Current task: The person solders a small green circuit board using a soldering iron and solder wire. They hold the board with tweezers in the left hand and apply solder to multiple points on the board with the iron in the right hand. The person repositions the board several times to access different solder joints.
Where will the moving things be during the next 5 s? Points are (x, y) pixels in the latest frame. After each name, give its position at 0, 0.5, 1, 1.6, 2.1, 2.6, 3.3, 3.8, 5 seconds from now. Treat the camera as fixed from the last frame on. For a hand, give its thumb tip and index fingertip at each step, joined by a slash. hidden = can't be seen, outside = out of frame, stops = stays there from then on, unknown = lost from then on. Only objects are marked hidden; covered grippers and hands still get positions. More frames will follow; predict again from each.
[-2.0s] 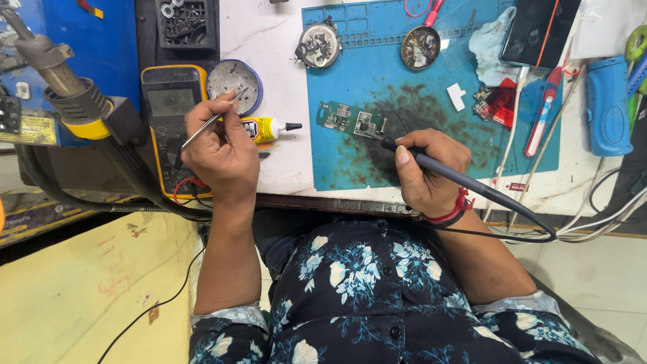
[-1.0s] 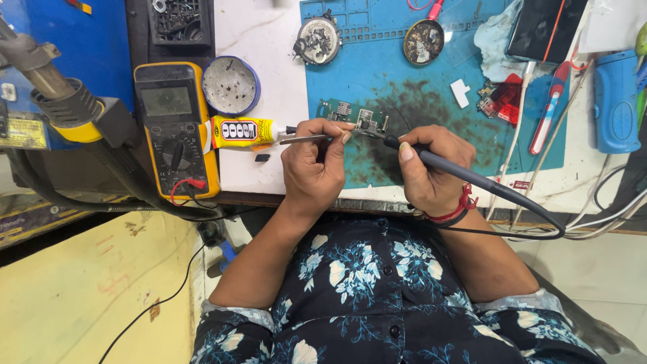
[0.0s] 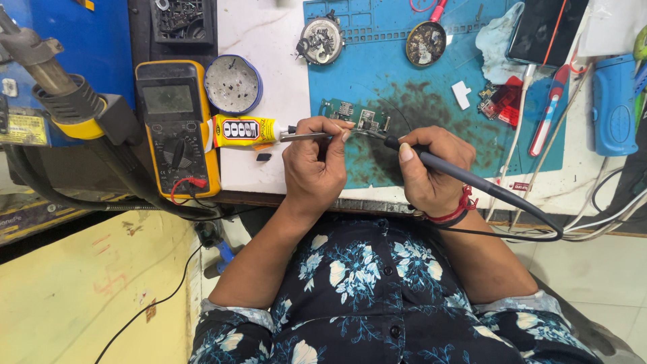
soldering iron with grey handle: (439, 164) (458, 165) (552, 313) (531, 278) (453, 161) (438, 165) (444, 162) (438, 163) (439, 163)
metal tweezers: (314, 135) (309, 131) (294, 131) (301, 130) (316, 132) (317, 134) (321, 136) (323, 137) (318, 134)
left hand: (343, 130)/(333, 127) (338, 128)/(326, 124) (324, 129)/(307, 122) (333, 130)/(318, 122) (346, 129)/(338, 125) (345, 130)/(338, 125) (349, 132)/(342, 129) (349, 132)/(345, 127) (344, 130)/(341, 127)
right hand: (403, 143)/(408, 142) (435, 151)/(451, 130) outside (576, 318)/(554, 319) (418, 141)/(427, 129) (399, 143)/(403, 142) (409, 139)/(412, 136) (402, 140)/(405, 138) (402, 141)/(404, 139)

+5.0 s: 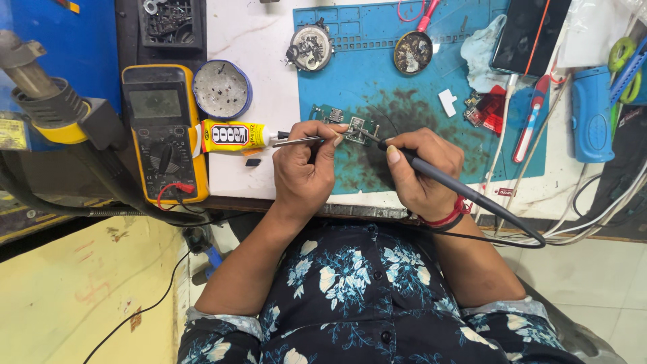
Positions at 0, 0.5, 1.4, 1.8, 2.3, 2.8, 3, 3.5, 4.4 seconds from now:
soldering iron with grey handle: (427, 169) (426, 170) (402, 171) (426, 158) (426, 168) (427, 168) (426, 167) (427, 169) (422, 174)
right hand: (391, 147)/(393, 145) (392, 146)/(394, 144) (381, 142)/(386, 119) (397, 138)/(407, 121) (389, 149)/(387, 145) stops

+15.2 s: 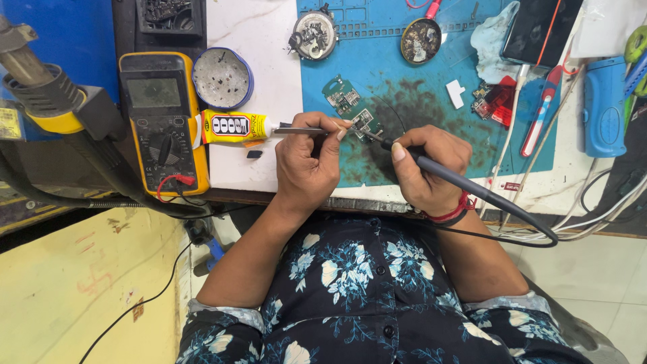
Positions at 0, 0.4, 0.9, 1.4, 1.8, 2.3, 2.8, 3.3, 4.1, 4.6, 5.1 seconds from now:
soldering iron with grey handle: (432, 167) (433, 167) (433, 167) (430, 168) (431, 168) (434, 167) (436, 165) (392, 155) (422, 151) (412, 159) (444, 161)
metal tweezers: (309, 130) (309, 130) (309, 129) (308, 130) (308, 130) (308, 130) (309, 130) (309, 131) (310, 137) (314, 134) (322, 141)
small green circuit board: (353, 110) (353, 110) (353, 109) (353, 109) (352, 109) (352, 110) (352, 110) (350, 111) (346, 117) (350, 128) (355, 133)
left hand: (340, 130)/(331, 125) (340, 129)/(331, 124) (339, 128)/(330, 123) (338, 129)/(330, 124) (339, 129)/(330, 124) (339, 129)/(330, 124) (338, 127)/(329, 123) (339, 130)/(330, 123) (340, 128)/(333, 123) (343, 129)/(332, 121) (349, 137)/(343, 132)
right hand: (396, 144)/(402, 147) (397, 143)/(403, 146) (396, 143)/(402, 146) (396, 143)/(401, 144) (396, 144)/(402, 145) (397, 145)/(403, 147) (401, 137)/(406, 138) (369, 141)/(376, 115) (396, 128)/(417, 102) (380, 135)/(387, 113) (416, 141)/(413, 140)

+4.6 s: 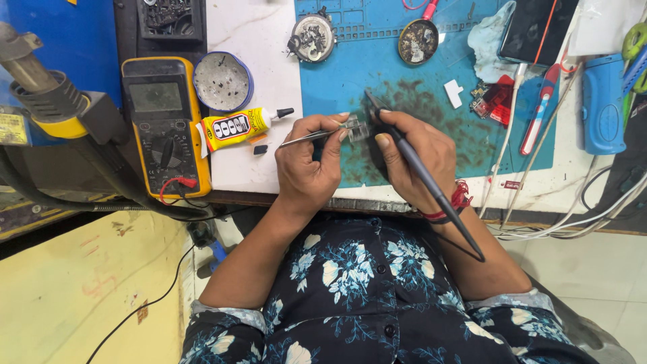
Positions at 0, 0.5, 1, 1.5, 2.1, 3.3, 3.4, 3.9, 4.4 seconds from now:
soldering iron with grey handle: (412, 159) (444, 161) (438, 159) (435, 160) (435, 159) (434, 160) stops
left hand: (343, 130)/(332, 122) (349, 137)/(343, 133) (344, 135)/(338, 130) (346, 134)/(340, 131) (345, 133)/(339, 130) stops
right hand: (380, 135)/(387, 114) (416, 141)/(413, 140) (404, 137)/(404, 138) (399, 138)/(399, 138) stops

